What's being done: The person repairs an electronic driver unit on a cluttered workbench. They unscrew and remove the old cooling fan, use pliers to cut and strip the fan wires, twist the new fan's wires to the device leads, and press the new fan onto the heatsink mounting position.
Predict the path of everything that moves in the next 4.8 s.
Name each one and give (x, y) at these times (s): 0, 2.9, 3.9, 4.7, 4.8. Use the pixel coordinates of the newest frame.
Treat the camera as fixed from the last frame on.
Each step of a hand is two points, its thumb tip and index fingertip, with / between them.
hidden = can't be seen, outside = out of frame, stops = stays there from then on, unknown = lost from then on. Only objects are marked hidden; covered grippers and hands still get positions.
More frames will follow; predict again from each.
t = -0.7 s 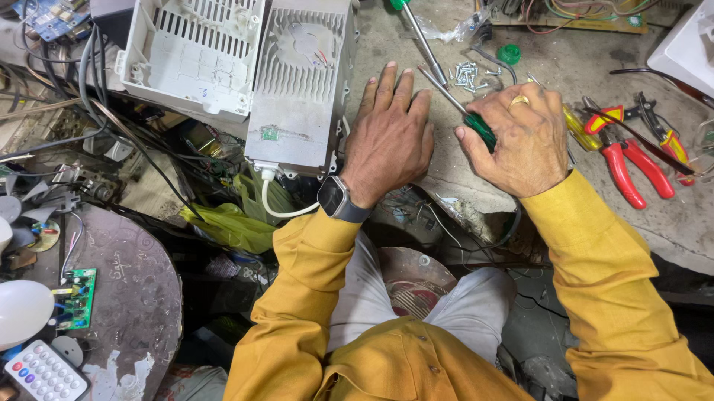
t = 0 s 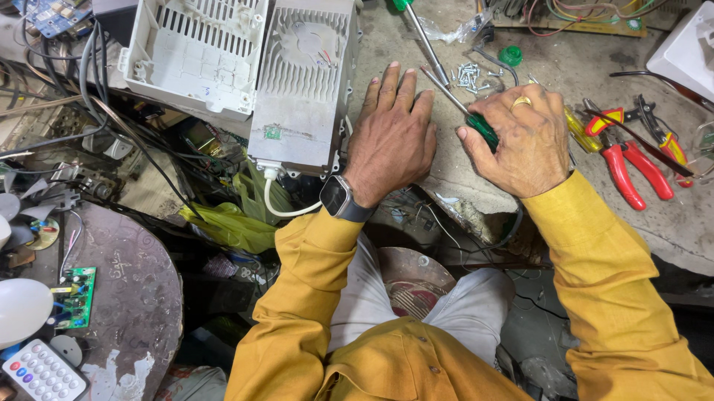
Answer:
square black cooling fan with red wire: hidden hidden (472, 87) (496, 99) (495, 101)
clear plastic wrapper: hidden hidden (464, 79) (509, 86) (507, 86)
left hand: (429, 129)/(425, 90) (438, 121)/(412, 62) (461, 78)/(460, 63) (480, 75)/(471, 72) (471, 75)/(467, 75)
right hand: (461, 133)/(474, 114) (448, 25)/(458, 23) (486, 69)/(488, 63) (490, 104)/(495, 70) (491, 106)/(495, 74)

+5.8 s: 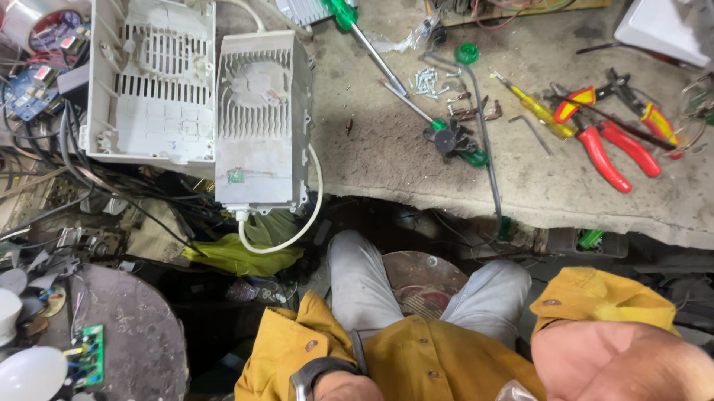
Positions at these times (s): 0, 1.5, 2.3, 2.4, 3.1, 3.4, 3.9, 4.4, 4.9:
square black cooling fan with red wire: hidden hidden (450, 244) (444, 241) (405, 213) (449, 229) (465, 211) (433, 102) (422, 102)
clear plastic wrapper: (515, 392) (471, 282) (457, 238) (460, 242) hidden hidden hidden hidden hidden
left hand: outside (470, 324)/(453, 326) (439, 255)/(432, 238) (427, 251)/(420, 234) (399, 228)/(393, 201) (439, 254)/(453, 240) (434, 223)/(456, 208) (405, 107)/(413, 90) (395, 111)/(402, 93)
right hand: outside (488, 248)/(484, 249) (469, 243)/(474, 215) (475, 233)/(479, 220) (354, 315)/(348, 288) (485, 248)/(437, 252) (500, 211)/(478, 196) (463, 92)/(445, 90) (449, 100)/(438, 89)

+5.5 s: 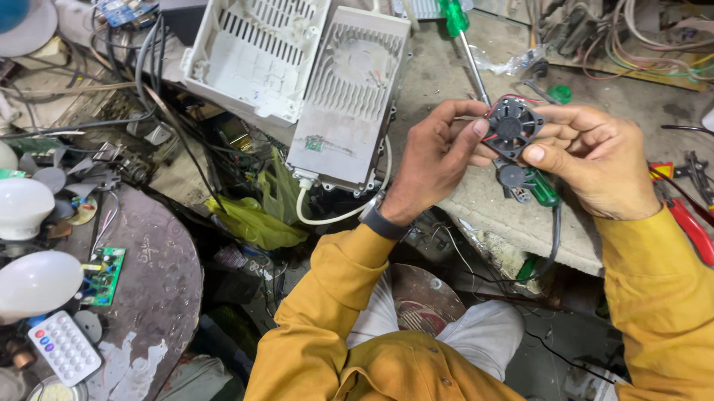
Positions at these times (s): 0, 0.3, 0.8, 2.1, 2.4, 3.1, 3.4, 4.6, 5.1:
square black cooling fan with red wire: (510, 127) (510, 126) (509, 128) (594, 114) (576, 129) (587, 120) (578, 128) (557, 123) (549, 124)
round frameless dusty fan: (513, 178) (513, 178) (513, 178) hidden (518, 151) (532, 137) (551, 132) (527, 122) (482, 126)
left hand: (483, 123)/(487, 110) (485, 128)/(486, 111) (489, 134)/(480, 112) (508, 194)/(516, 156) (506, 167)/(498, 126) (514, 145)/(516, 126) (532, 146)/(542, 113) (523, 140)/(509, 96) (469, 126)/(464, 88)
right hand: (532, 150)/(530, 114) (530, 148)/(526, 115) (537, 141)/(521, 119) (650, 111)/(574, 90) (610, 145)/(567, 92) (612, 142)/(580, 95) (592, 162)/(576, 101) (549, 157)/(578, 99) (542, 147)/(599, 84)

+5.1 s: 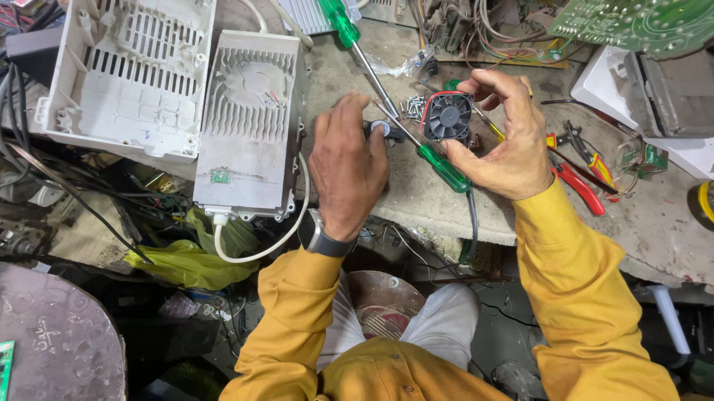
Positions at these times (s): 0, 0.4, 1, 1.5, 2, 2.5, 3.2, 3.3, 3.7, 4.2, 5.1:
square black cooling fan with red wire: (448, 117) (438, 126) (435, 127) (462, 112) (460, 110) (457, 110) (442, 129) stops
round frameless dusty fan: (382, 130) (365, 128) (365, 128) (365, 128) (399, 126) (396, 125) (404, 128) (404, 129) (410, 131) stops
left hand: (379, 130)/(364, 95) (434, 138)/(415, 96) (432, 137)/(418, 100) (361, 116)/(349, 90) (400, 143)/(385, 123) (374, 120)/(371, 105) (408, 130)/(394, 99) (414, 132)/(399, 100) (346, 120)/(333, 98) (351, 123)/(334, 100) (352, 125)/(335, 102)
right hand: (449, 139)/(480, 76) (440, 147)/(472, 76) (447, 152)/(474, 74) (479, 112)/(483, 87) (480, 109)/(483, 83) (476, 110)/(477, 81) (466, 116)/(459, 100) stops

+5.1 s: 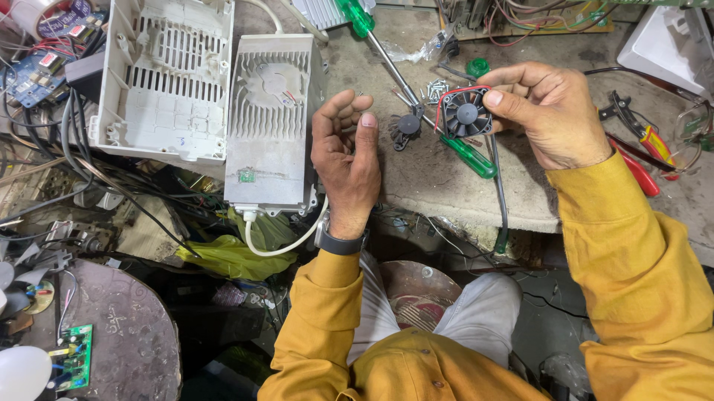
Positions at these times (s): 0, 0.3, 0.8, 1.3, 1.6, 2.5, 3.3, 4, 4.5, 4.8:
square black cooling fan with red wire: (466, 114) (460, 117) (422, 118) (440, 134) (448, 137) (448, 115) (416, 107) (451, 115) (459, 124) (455, 127)
red and yellow wire cutter: (633, 123) (633, 123) (633, 123) (633, 123) (610, 125) (650, 254) (491, 346) (495, 191) (489, 189) (489, 188)
left hand: (369, 117)/(351, 94) (411, 123)/(388, 87) (420, 126)/(415, 102) (439, 142)/(439, 126) (433, 149)/(447, 131) (433, 131)/(430, 96) (402, 115)/(423, 95) (441, 139)/(440, 102) (445, 145)/(449, 112) (440, 144)/(446, 117)
right hand: (490, 95)/(482, 83) (482, 100)/(474, 86) (529, 73)/(535, 58) (615, 131)/(630, 99) (624, 109)/(645, 90) (622, 238)/(611, 218) (470, 374)/(467, 292) (502, 212)/(501, 145) (504, 210)/(498, 148) (502, 211)/(495, 151)

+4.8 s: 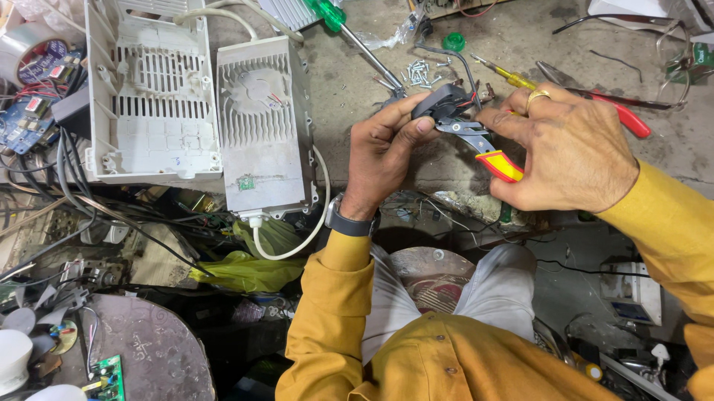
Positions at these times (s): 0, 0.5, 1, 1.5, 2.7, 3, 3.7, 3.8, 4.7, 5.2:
square black cooling fan with red wire: (442, 104) (437, 103) (434, 96) (420, 90) (435, 97) (438, 102) (441, 112) (441, 113) (426, 99) (419, 116)
red and yellow wire cutter: (484, 148) (498, 149) (526, 159) (501, 154) (485, 161) (485, 161) (485, 167) (484, 168) (542, 140) (581, 88)
left hand: (429, 122)/(431, 95) (424, 118)/(429, 95) (414, 105)/(423, 84) (394, 94)/(409, 82) (428, 128)/(416, 71) (426, 131)/(418, 78) (425, 134)/(424, 87) (425, 135)/(424, 88) (402, 107)/(403, 69) (406, 107)/(411, 80)
right hand: (501, 178)/(484, 120) (500, 181)/(479, 125) (517, 191)/(504, 125) (469, 196)/(465, 139) (465, 204)/(477, 137) (466, 206)/(468, 139) (471, 202)/(457, 141) (468, 199)/(454, 142) (498, 182)/(507, 121) (522, 108)/(568, 47)

